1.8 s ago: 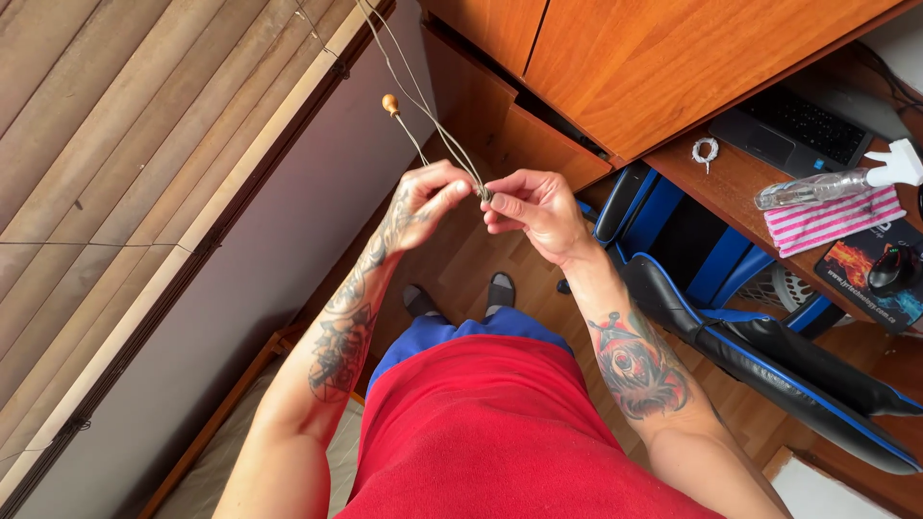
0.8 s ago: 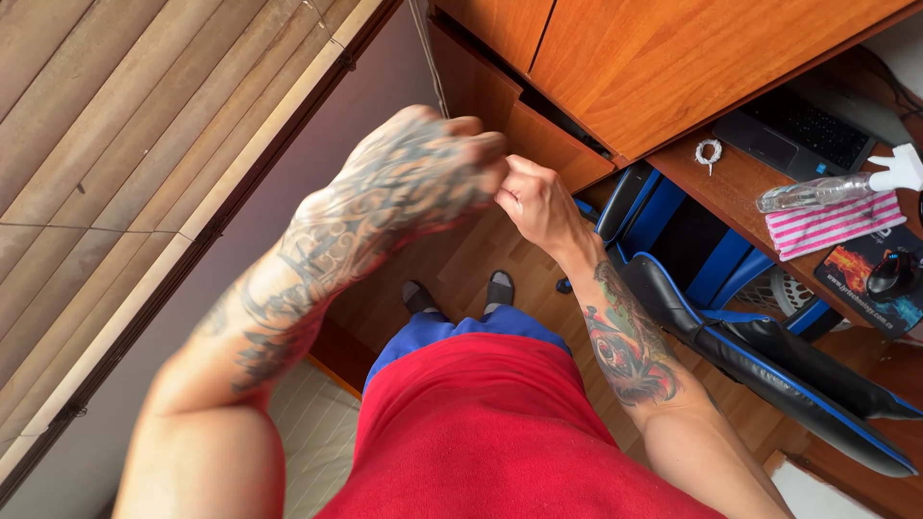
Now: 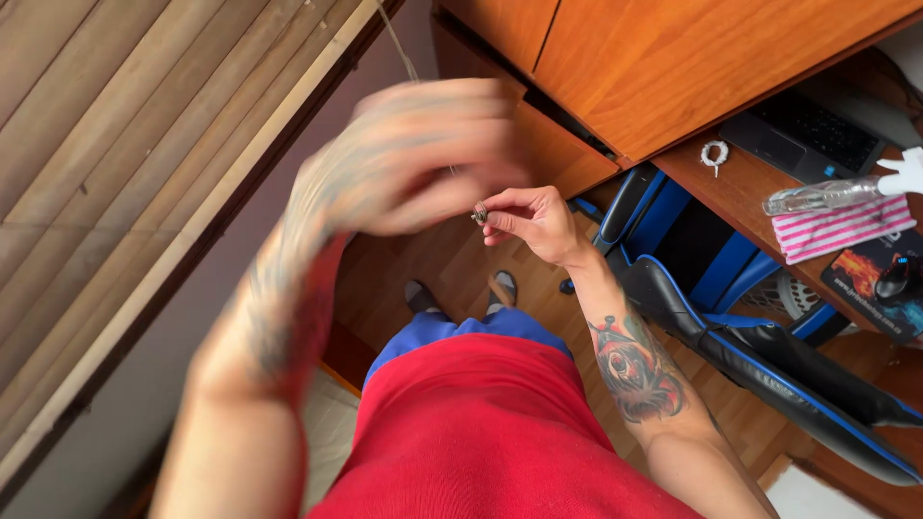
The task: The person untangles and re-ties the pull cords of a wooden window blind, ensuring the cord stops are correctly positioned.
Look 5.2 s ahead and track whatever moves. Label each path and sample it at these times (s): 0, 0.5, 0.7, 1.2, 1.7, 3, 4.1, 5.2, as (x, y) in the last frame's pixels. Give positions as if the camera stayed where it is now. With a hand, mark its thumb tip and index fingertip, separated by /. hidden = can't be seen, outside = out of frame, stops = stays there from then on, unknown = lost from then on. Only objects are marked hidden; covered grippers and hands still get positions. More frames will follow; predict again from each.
knotted blind pull cord with wooden knob: (479, 215) (480, 210) (477, 202) (479, 207) (479, 195) (463, 200) (466, 206) (467, 194)
left hand: (459, 166)/(473, 159) (463, 206)/(493, 190) (478, 215)/(491, 189) (454, 198)/(462, 198) (459, 212)/(476, 214) (458, 203)/(461, 200) (480, 109)/(486, 105) (480, 213)/(481, 205)
right hand: (489, 219)/(479, 211) (492, 214)/(479, 202) (491, 209)/(478, 196) (496, 210)/(483, 197) (493, 200)/(474, 184) (466, 211)/(462, 187) (471, 215)/(469, 203) (471, 202)/(467, 183)

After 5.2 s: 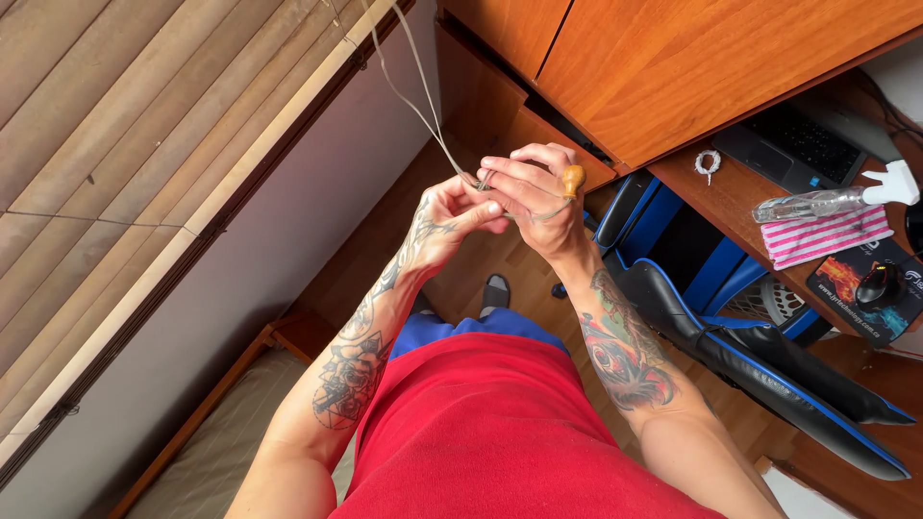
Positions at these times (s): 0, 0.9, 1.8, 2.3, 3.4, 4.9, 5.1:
knotted blind pull cord with wooden knob: (482, 185) (486, 168) (493, 164) (484, 173) (486, 194) (506, 148) (500, 159)
left hand: (492, 205)/(494, 197) (473, 165)/(486, 153) (482, 187)/(486, 172) (468, 222)/(465, 221) (386, 150)/(399, 135) (473, 236)/(489, 211) (471, 231)/(476, 215)
right hand: (486, 192)/(484, 172) (493, 182)/(489, 162) (495, 174)/(495, 152) (491, 176)/(492, 156) (495, 195)/(482, 185) (520, 153)/(501, 135) (524, 158)/(497, 148)

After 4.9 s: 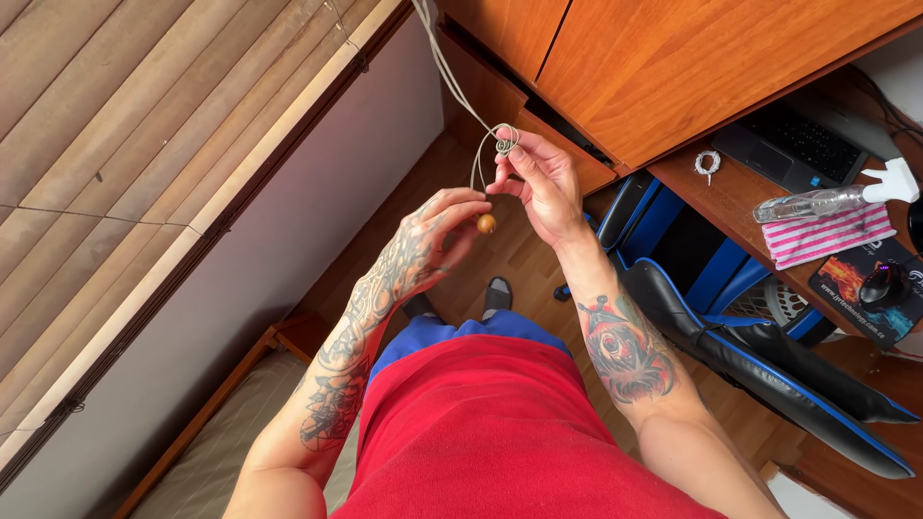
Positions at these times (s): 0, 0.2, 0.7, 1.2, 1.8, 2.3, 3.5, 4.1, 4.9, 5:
knotted blind pull cord with wooden knob: (503, 146) (497, 156) (494, 177) (500, 161) (501, 170) (495, 182) (487, 210) (489, 210) (490, 193) (489, 192)
left hand: (470, 233)/(486, 208) (469, 229)/(474, 213) (455, 207)/(449, 199) (469, 264)/(484, 251) (485, 181)/(478, 163) (479, 181)/(483, 168) (476, 184)/(498, 179) (485, 186)/(498, 182) (458, 195)/(461, 172) (463, 211)/(471, 195)
right hand: (517, 151)/(498, 133) (521, 155)/(495, 146) (511, 176)/(492, 173) (498, 170)/(498, 151) (492, 187)/(494, 161) (486, 196)/(491, 155) (492, 224)/(477, 186) (496, 223)/(482, 182) (490, 209)/(481, 184) (489, 208)/(480, 183)

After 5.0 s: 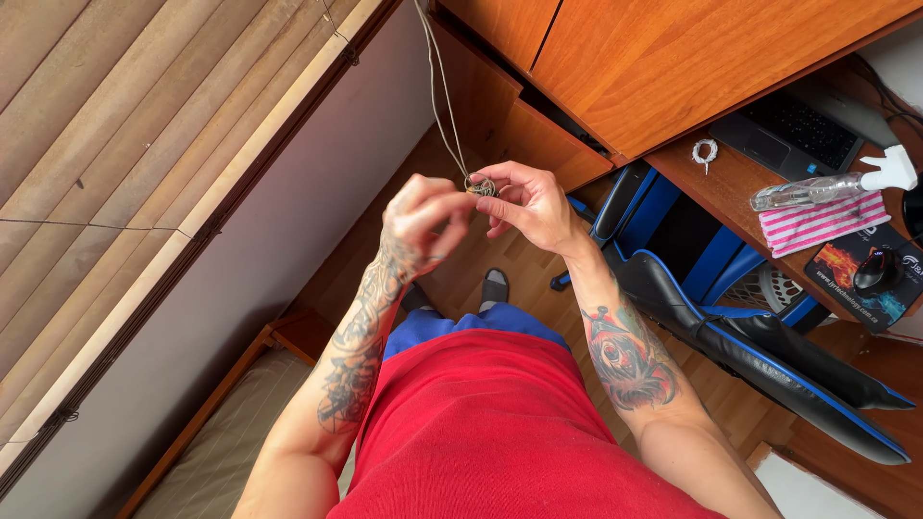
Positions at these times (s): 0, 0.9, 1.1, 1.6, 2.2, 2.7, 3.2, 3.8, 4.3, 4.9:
knotted blind pull cord with wooden knob: (483, 187) (470, 190) (473, 186) (465, 178) (481, 188) (485, 196) (475, 196) (474, 183) (459, 190) (402, 191)
left hand: (456, 208)/(464, 191) (465, 207)/(459, 194) (463, 206)/(462, 191) (457, 194)/(460, 180) (473, 198)/(459, 172) (475, 191)/(483, 182) (462, 193)/(469, 187) (457, 192)/(445, 214) (432, 195)/(427, 217) (413, 196)/(427, 191)
right hand: (483, 203)/(474, 179) (473, 199)/(467, 180) (471, 196)/(468, 178) (475, 187)/(464, 169) (487, 194)/(478, 177) (497, 193)/(484, 189) (480, 209)/(470, 196) (470, 189)/(461, 192) (461, 180)/(447, 192) (403, 196)/(399, 182)

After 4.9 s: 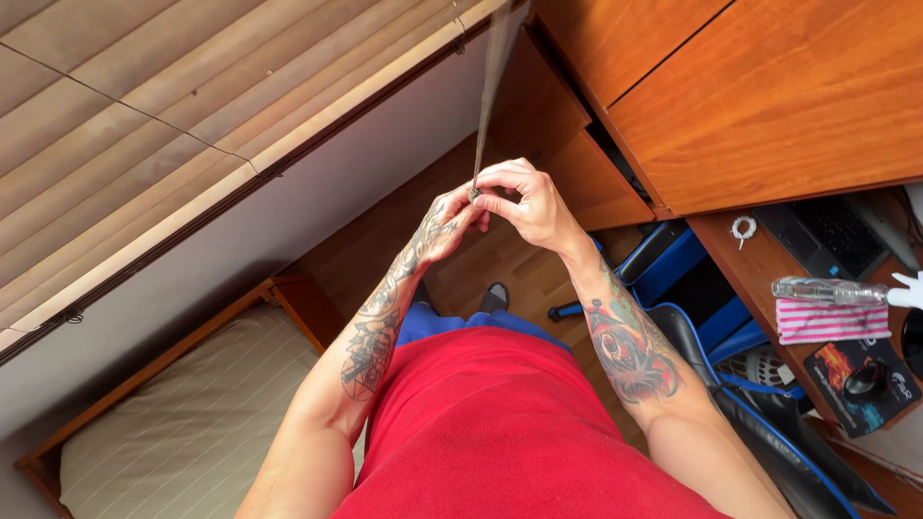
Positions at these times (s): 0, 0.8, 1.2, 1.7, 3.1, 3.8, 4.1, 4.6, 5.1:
knotted blind pull cord with wooden knob: (475, 192) (471, 170) (472, 174) (469, 173) (470, 169) (488, 146) (476, 144) (463, 186) (488, 156)
left hand: (482, 199)/(493, 198) (468, 189)/(477, 192) (467, 190)/(473, 195) (466, 192)/(473, 186) (466, 183)/(477, 187) (475, 185)/(481, 195) (463, 201)/(469, 213) (446, 221)/(453, 238) (459, 210)/(448, 227)
right hand: (480, 198)/(476, 183) (466, 177)/(463, 165) (468, 185)/(465, 170) (467, 182)/(468, 170) (469, 169)/(458, 164) (498, 110)/(480, 108) (491, 124)/(462, 133) (441, 180)/(455, 203) (503, 99)/(504, 146)

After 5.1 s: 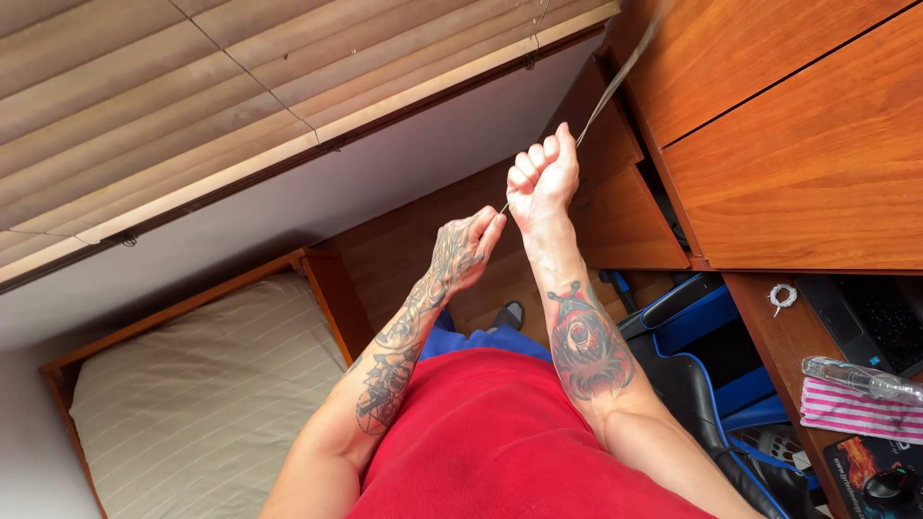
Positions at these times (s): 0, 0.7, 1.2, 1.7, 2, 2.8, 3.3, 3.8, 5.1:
knotted blind pull cord with wooden knob: (541, 173) (529, 186) (496, 216) (502, 203) (499, 202) (516, 179) (577, 67) (589, 20) (600, 0)
left hand: (501, 218)/(487, 233) (493, 227)/(495, 244) (487, 237)/(496, 246) (483, 236)/(491, 247) (487, 236)/(493, 246) (506, 222)/(502, 202) (478, 201)/(479, 189) (494, 142)/(495, 140) outside
right hand: (568, 122)/(558, 167) (539, 170)/(531, 184) (505, 222)/(491, 207) (515, 215)/(501, 186) (500, 214)/(499, 188) (515, 188)/(513, 171) (568, 81)/(566, 80) (578, 30)/(580, 35) (588, 26)/(591, 25)

